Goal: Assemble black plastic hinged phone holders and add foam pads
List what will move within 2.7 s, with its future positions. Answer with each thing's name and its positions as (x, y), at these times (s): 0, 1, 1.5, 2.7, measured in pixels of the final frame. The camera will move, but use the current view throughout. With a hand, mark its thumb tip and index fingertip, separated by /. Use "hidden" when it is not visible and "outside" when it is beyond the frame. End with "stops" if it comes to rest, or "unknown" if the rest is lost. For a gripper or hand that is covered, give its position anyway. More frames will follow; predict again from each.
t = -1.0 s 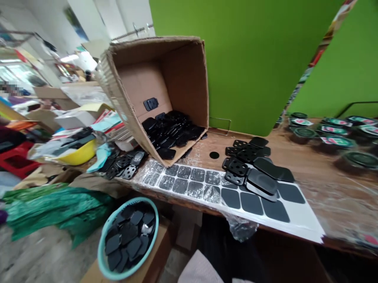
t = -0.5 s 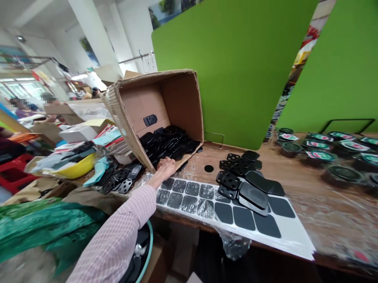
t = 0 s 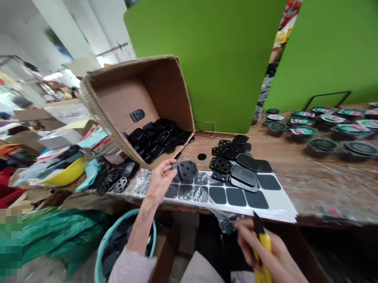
yellow utility knife: (262, 252) (233, 244) (256, 236) (272, 252)
black hinged phone holder: (185, 171) (217, 213) (227, 215) (227, 224)
left hand: (177, 169)/(177, 162) (209, 200)/(214, 194) unknown
right hand: (235, 219)/(230, 220) (236, 236)/(214, 213) (239, 225)/(246, 237) (251, 229)/(251, 229)

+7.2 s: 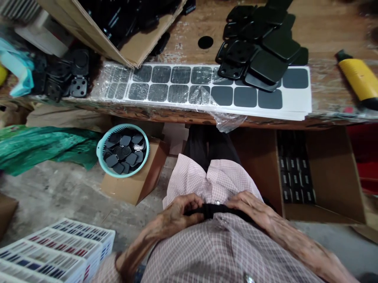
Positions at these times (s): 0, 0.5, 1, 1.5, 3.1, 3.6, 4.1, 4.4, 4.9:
black hinged phone holder: hidden hidden hidden hidden hidden hidden outside (189, 18) (218, 86)
left hand: (206, 215)/(202, 212) (206, 211)/(208, 206) (211, 203)/(207, 202) (210, 204)/(208, 204) (197, 181)/(199, 176) (149, 8)/outside outside outside/(184, 33) (210, 72)/(200, 58)

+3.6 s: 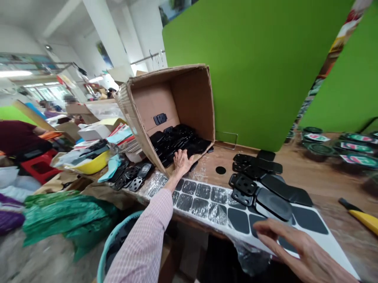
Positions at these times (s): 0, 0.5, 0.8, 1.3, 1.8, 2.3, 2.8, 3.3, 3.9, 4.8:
black hinged phone holder: hidden (185, 153) (213, 179) (233, 230) (236, 240) (251, 252) (251, 267) (244, 265) (248, 269) (244, 265)
left hand: (192, 157)/(188, 152) (186, 150)/(186, 152) (206, 174)/(210, 181) (226, 221)/(220, 200) (245, 240)/(233, 213) (246, 260)/(240, 241) (225, 256)/(233, 270) (221, 255)/(226, 277) (225, 259)/(230, 277) unknown

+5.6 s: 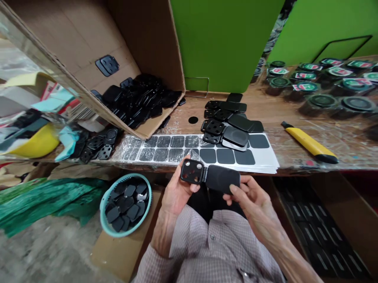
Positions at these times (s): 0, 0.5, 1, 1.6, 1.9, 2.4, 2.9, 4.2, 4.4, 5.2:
yellow utility knife: (308, 143) (308, 143) (285, 148) (218, 192) (216, 191) (226, 187) (229, 194) (208, 189) (207, 189) (221, 173)
black hinged phone holder: (210, 176) (190, 178) (187, 167) (188, 177) (187, 178) (186, 182) (196, 181) (183, 177) (182, 177) (177, 181)
left hand: (181, 164)/(189, 156) (182, 161)/(186, 153) (195, 162)/(202, 156) (194, 173)/(200, 162) (194, 175)/(200, 164) (186, 167)/(196, 166) (184, 161)/(189, 153) (185, 174)/(190, 161) (185, 175)/(190, 160) (179, 173)/(186, 164)
right hand: (231, 184)/(234, 185) (282, 141)/(284, 136) (267, 161)/(261, 144) (217, 197)/(206, 176) (215, 199)/(203, 179) (215, 190)/(216, 184) (217, 187)/(218, 190) (219, 185)/(202, 180) (218, 185)/(203, 182) (209, 179)/(211, 179)

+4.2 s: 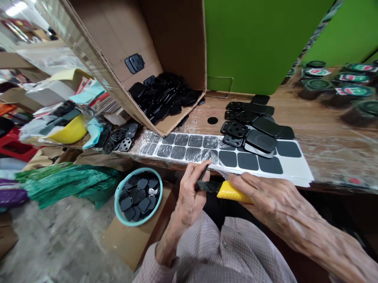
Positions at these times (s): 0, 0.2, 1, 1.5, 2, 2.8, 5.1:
yellow utility knife: (233, 192) (232, 192) (245, 177) (249, 194) (254, 132) (250, 121) hidden
black hinged phone holder: (204, 176) (204, 176) (202, 180) (217, 181) (225, 135) (222, 132) (222, 132)
left hand: (207, 174)/(213, 160) (208, 174)/(213, 160) (202, 171)/(209, 164) (195, 168)/(192, 156) (179, 113)/(177, 112) (180, 106)/(172, 102) (220, 189)/(221, 189)
right hand: (246, 190)/(226, 182) (245, 189)/(227, 184) (232, 182)/(233, 182) (232, 187)/(234, 189) (237, 132)/(241, 138) (246, 125)/(245, 125) unknown

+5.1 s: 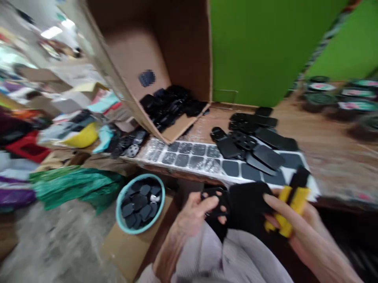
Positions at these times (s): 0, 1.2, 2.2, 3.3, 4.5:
yellow utility knife: hidden (284, 213) (237, 219) (261, 223) (268, 162)
black hinged phone holder: (236, 204) (234, 199) (211, 197) (221, 203) (249, 142)
left hand: (225, 200)/(226, 200) (216, 191)/(220, 192) (215, 194)/(219, 189) (212, 187)/(214, 175) (238, 151)/(232, 135)

